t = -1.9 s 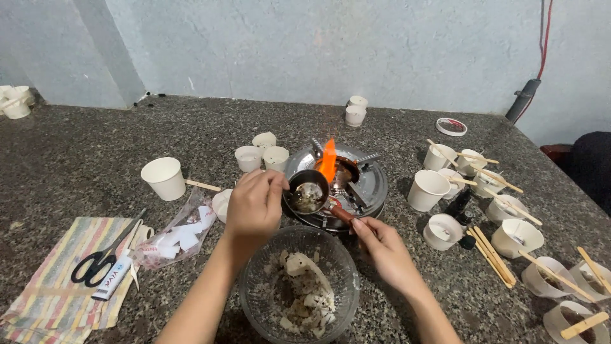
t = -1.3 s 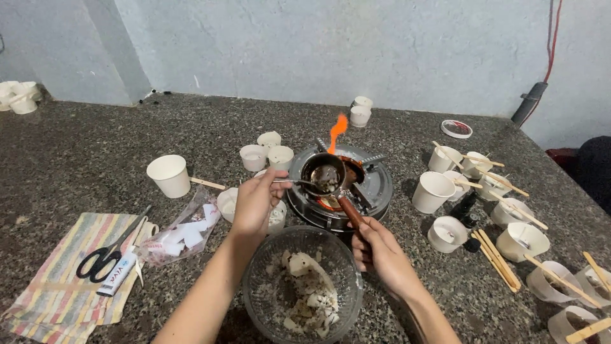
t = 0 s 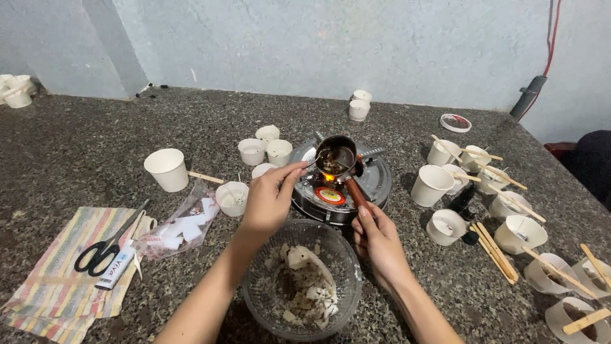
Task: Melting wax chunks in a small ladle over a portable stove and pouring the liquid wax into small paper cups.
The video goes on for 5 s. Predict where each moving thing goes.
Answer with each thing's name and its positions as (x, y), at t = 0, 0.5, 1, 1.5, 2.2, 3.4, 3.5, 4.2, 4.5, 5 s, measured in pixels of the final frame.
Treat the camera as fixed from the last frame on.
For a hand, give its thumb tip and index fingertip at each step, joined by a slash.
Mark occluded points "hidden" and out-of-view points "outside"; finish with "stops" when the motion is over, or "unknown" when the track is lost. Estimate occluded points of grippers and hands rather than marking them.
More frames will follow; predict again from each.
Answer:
small metal ladle with wooden handle: (340, 161) (342, 159) (342, 162) (341, 160) (316, 195) (326, 184) (327, 186) (326, 183) (324, 184) (321, 184)
metal spoon: (313, 161) (321, 167) (319, 168) (315, 166) (283, 184) (306, 182) (307, 185) (317, 186) (306, 185) (301, 181)
left hand: (298, 172)/(307, 162) (307, 178)/(316, 167) (305, 177)/(314, 166) (301, 176)/(307, 163) (264, 157)/(279, 175) (303, 179)/(303, 191) (299, 176)/(300, 193) (306, 185)/(319, 186) (294, 175)/(304, 187) (289, 174)/(299, 186)
right hand: (361, 209)/(352, 201) (364, 208)/(355, 200) (364, 208)/(355, 201) (368, 208)/(357, 201) (376, 204)/(360, 224) (374, 202)/(364, 221) (373, 201)/(364, 221) (370, 205)/(359, 217) (370, 206)/(358, 215) (368, 209)/(356, 212)

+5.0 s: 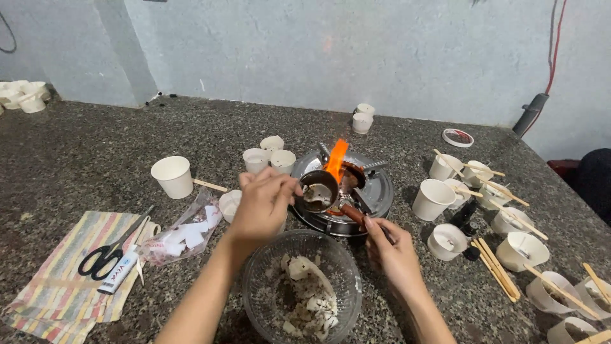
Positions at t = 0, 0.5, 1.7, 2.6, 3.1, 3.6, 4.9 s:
metal spoon: (304, 192) (307, 193) (307, 189) (308, 192) (291, 187) stops
left hand: (291, 185)/(302, 197) (295, 190)/(306, 197) (297, 188)/(308, 184) (301, 187)/(310, 188) (276, 172)/(290, 182) (265, 171)/(283, 179) (265, 170)/(283, 177)

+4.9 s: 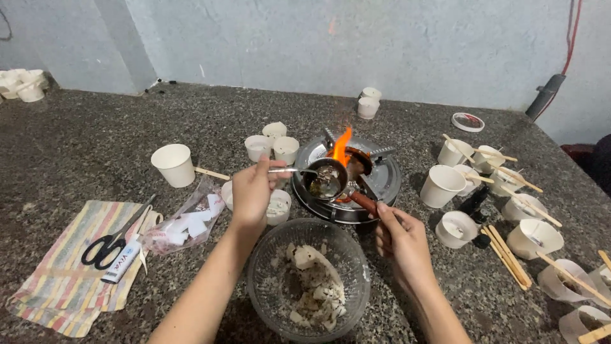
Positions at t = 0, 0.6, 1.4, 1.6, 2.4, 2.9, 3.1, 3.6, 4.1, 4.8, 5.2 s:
metal spoon: (297, 170) (305, 170) (299, 174) (298, 166) (301, 173) (301, 176) (296, 168) (296, 164) (311, 173) (296, 170) (301, 165)
left hand: (266, 156)/(285, 164) (289, 169)/(301, 168) (267, 160)/(284, 166) (262, 151)/(285, 161) (285, 164)/(297, 174) (267, 163)/(290, 174) (258, 151)/(283, 162) (268, 156)/(293, 167) (302, 174)/(307, 179) (258, 151)/(282, 163) (272, 154)/(296, 170)

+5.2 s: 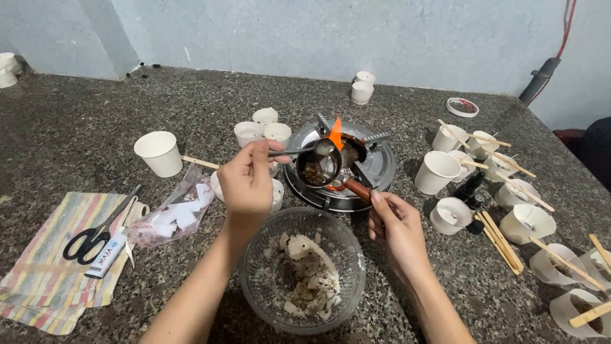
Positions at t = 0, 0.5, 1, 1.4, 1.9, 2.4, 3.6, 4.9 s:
metal spoon: (293, 152) (286, 166) (287, 156) (296, 160) (287, 168) (288, 152) (288, 156) (287, 166)
left hand: (262, 140)/(288, 157) (263, 144)/(284, 165) (247, 139)/(274, 149) (281, 150)/(295, 159) (257, 149)/(279, 163) (248, 137)/(277, 150) (252, 141)/(275, 149) (256, 147)/(278, 159)

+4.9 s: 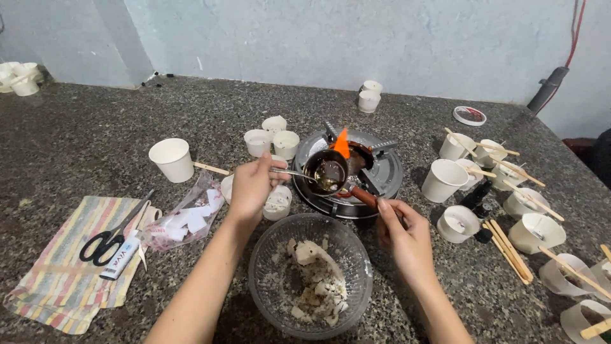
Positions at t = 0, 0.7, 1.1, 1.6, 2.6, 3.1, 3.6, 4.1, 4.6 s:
metal spoon: (295, 173) (302, 168) (300, 173) (303, 163) (298, 160) (299, 175) (295, 169) (305, 175) (313, 175)
left hand: (266, 154)/(287, 166) (288, 160)/(300, 169) (272, 157)/(294, 170) (278, 155)/(299, 169) (263, 144)/(291, 159) (287, 157)/(299, 175) (252, 148)/(280, 162) (289, 162)/(303, 177) (299, 162)/(314, 177)

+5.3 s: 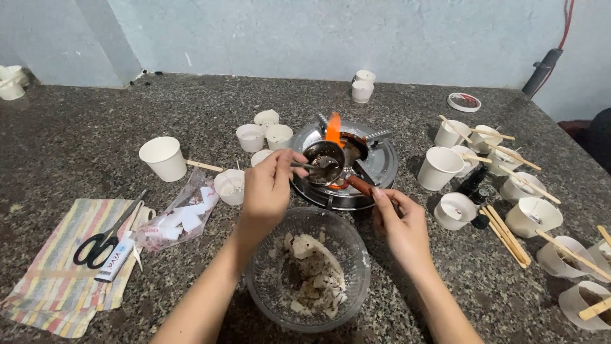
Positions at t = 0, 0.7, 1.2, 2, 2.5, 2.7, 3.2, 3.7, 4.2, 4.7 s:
metal spoon: (306, 166) (314, 172) (308, 169) (307, 169) (301, 168) (296, 160) (277, 153) (259, 215) (277, 270) (290, 283)
left hand: (286, 153)/(306, 171) (298, 158)/(311, 178) (292, 155)/(306, 171) (301, 161)/(308, 172) (291, 157)/(304, 170) (278, 150)/(295, 159) (227, 126)/(260, 146) (214, 174)/(240, 199) (252, 238)/(264, 256) (277, 264)/(274, 281)
right hand: (378, 189)/(367, 198) (379, 187)/(368, 198) (379, 188)/(369, 197) (380, 187)/(368, 198) (378, 188)/(366, 197) (379, 185)/(366, 197) (386, 183)/(372, 192) (391, 179)/(379, 188) (389, 182)/(378, 191) (391, 185)/(374, 186)

